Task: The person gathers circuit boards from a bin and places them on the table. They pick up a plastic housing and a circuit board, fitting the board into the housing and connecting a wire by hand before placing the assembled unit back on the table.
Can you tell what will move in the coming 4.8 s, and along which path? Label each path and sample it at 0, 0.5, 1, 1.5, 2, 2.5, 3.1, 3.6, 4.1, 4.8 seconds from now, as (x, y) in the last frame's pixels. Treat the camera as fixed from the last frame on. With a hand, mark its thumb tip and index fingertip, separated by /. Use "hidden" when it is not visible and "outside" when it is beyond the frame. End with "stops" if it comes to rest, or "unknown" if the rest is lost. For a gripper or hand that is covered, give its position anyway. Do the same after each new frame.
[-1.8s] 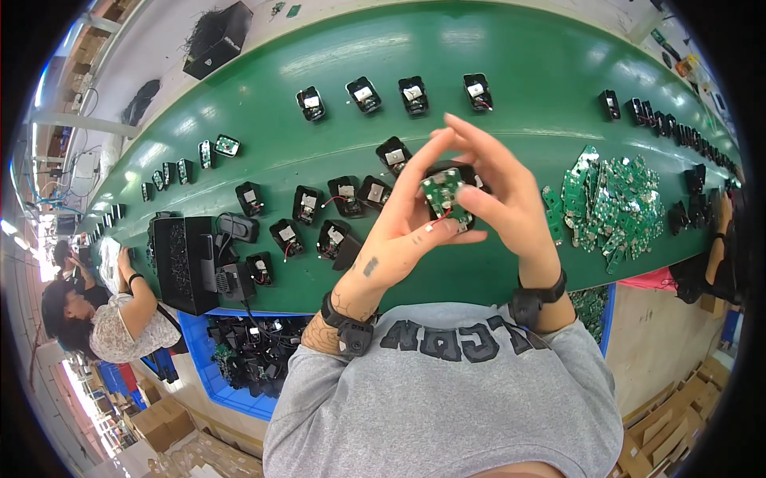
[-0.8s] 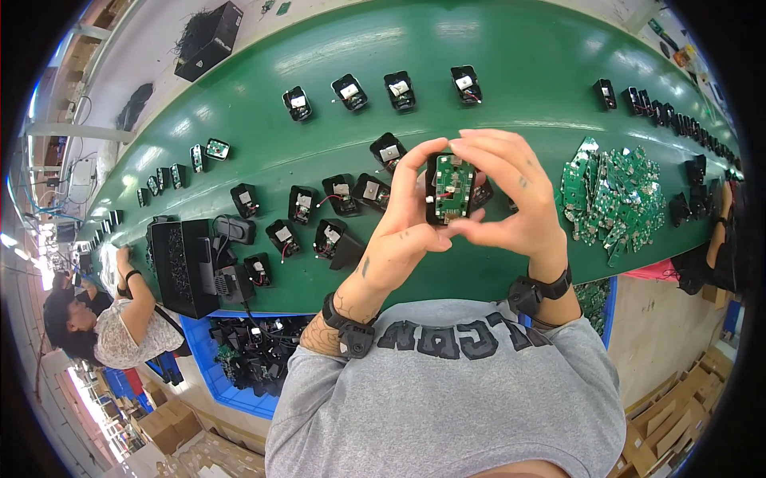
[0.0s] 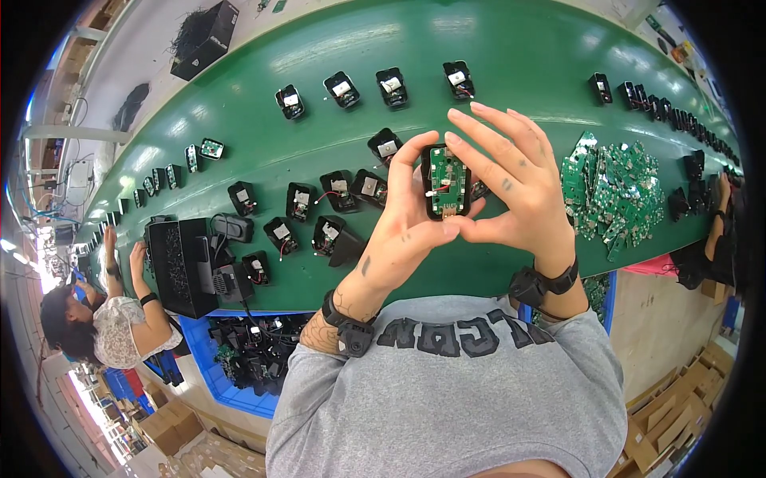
black plastic housing: (445, 182) (458, 178) (450, 176) (455, 164) (454, 165) (459, 164) (455, 165) (445, 172) (455, 179) (461, 150)
green circuit board: (446, 182) (456, 176) (450, 173) (454, 163) (454, 166) (462, 168) (452, 169) (444, 171) (455, 179) (467, 147)
left hand: (455, 226)/(432, 132) (459, 199)/(456, 140) (457, 188)/(451, 148) (464, 190)/(449, 139) (448, 177)/(444, 139) (454, 183)/(452, 143) (448, 185)/(454, 152) (424, 168)/(433, 157) (438, 178)/(453, 177) (456, 159)/(450, 130)
right hand: (465, 205)/(453, 141) (458, 177)/(447, 137) (453, 177)/(451, 134) (465, 174)/(457, 164) (478, 179)/(480, 183) (481, 184)/(486, 187) (476, 178)/(473, 175) (481, 191)/(468, 183) (482, 195)/(478, 184) (474, 172)/(475, 157)

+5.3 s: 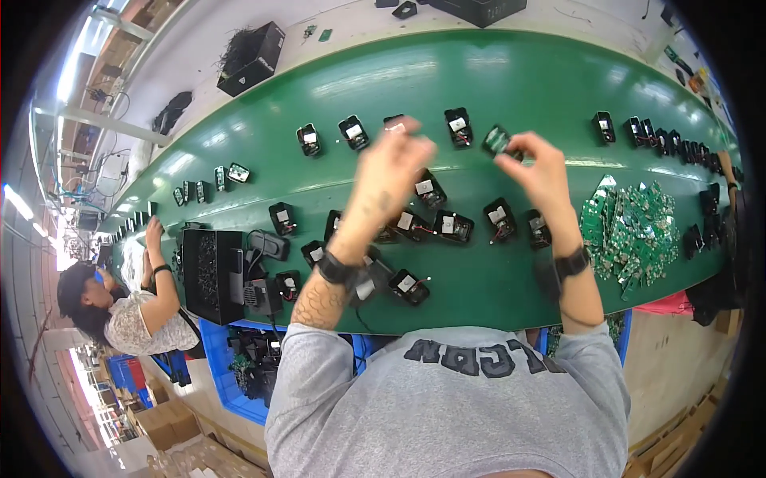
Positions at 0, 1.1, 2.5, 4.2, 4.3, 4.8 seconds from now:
black plastic housing: (503, 143) (519, 123) stops
green circuit board: (499, 141) (519, 122) stops
black plastic housing: (396, 129) (453, 219) (489, 209) (501, 223) (504, 225) (508, 228)
green circuit board: hidden hidden (550, 216) (498, 223) (500, 224) (505, 227)
left hand: (416, 142)/(405, 123) (462, 219)/(463, 180) (487, 217)/(477, 177) (490, 205)/(506, 181) (492, 218)/(507, 181) (485, 254)/(503, 183)
right hand: (505, 160)/(515, 149) (469, 209)/(468, 191) (558, 225)/(564, 226) (503, 254)/(508, 219) (499, 256)/(509, 218) (511, 256)/(516, 207)

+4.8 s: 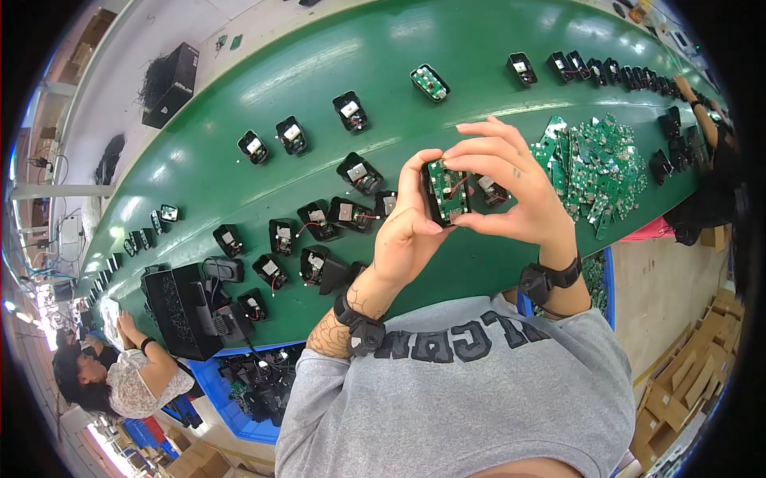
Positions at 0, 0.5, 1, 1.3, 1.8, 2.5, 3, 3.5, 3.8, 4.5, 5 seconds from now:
black plastic housing: (446, 192) (443, 191) (450, 194) (449, 196) (449, 190) (427, 161) (429, 175) (417, 178) (418, 179) (417, 178) (405, 188)
green circuit board: (449, 192) (445, 191) (450, 192) (449, 195) (449, 184) (435, 161) (425, 172) (422, 178) (427, 179) (413, 184) (404, 187)
left hand: (433, 227)/(438, 147) (439, 232)/(433, 146) (456, 218)/(438, 141) (455, 222)/(433, 141) (449, 200)/(446, 162) (442, 178)/(409, 142) (432, 192)/(418, 147) (424, 191)/(413, 149) (427, 192)/(409, 153) (425, 198)/(416, 160) (385, 177)/(405, 166)
right hand: (464, 222)/(455, 169) (462, 218)/(457, 187) (458, 179)/(444, 155) (452, 181)/(441, 157) (441, 194)/(432, 158) (439, 173)/(440, 167) (444, 181)/(444, 179) (448, 182)/(451, 182) (446, 189)/(452, 186) (443, 180)/(446, 179) (451, 202)/(432, 195)

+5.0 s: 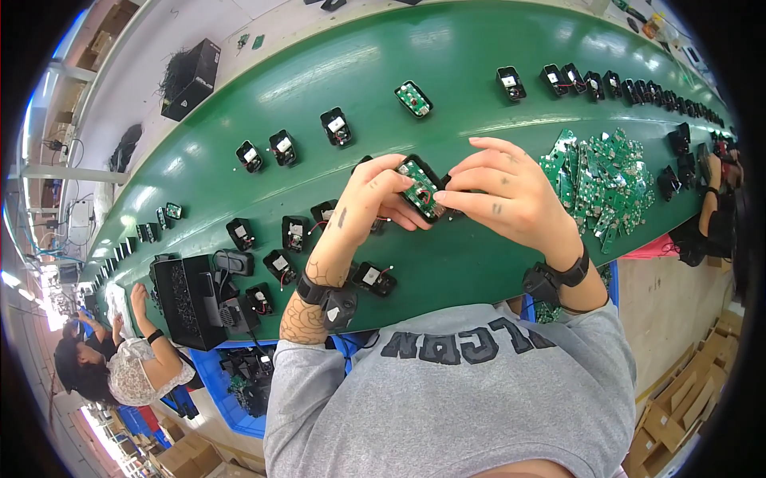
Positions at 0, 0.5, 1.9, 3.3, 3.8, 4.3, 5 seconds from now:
black plastic housing: (421, 189) (425, 183) (387, 122) (352, 115) stops
green circuit board: (420, 188) (424, 183) (390, 123) (352, 113) stops
black plastic housing: (249, 157) (249, 157) (249, 157) (250, 167) (423, 180) (446, 167) (447, 168)
green circuit board: hidden hidden hidden (554, 196) (503, 183) (454, 204) (443, 202)
left hand: (403, 177)/(422, 169) (413, 177)/(423, 165) (374, 134)/(368, 99) (246, 169)/(242, 154) (421, 179)/(414, 155) (454, 169)/(442, 147) (455, 169)/(441, 149)
right hand: (464, 204)/(447, 195) (457, 189)/(457, 181) (495, 186)/(489, 171) (558, 211)/(561, 191) (507, 202)/(520, 171) (463, 220)/(476, 202) (456, 223)/(461, 206)

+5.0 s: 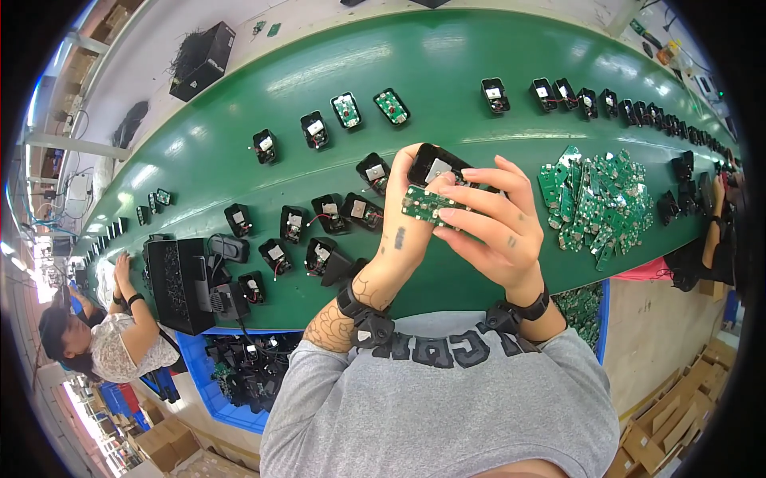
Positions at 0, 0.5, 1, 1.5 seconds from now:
green circuit board: (433, 207) (462, 191) (458, 205) (459, 178)
left hand: (450, 175)/(438, 153) (450, 177)/(434, 150) (455, 178)/(442, 152) (440, 189)/(446, 149)
right hand: (445, 230)/(451, 213) (459, 217)/(478, 192) (452, 227)/(482, 199) (463, 204)/(474, 186)

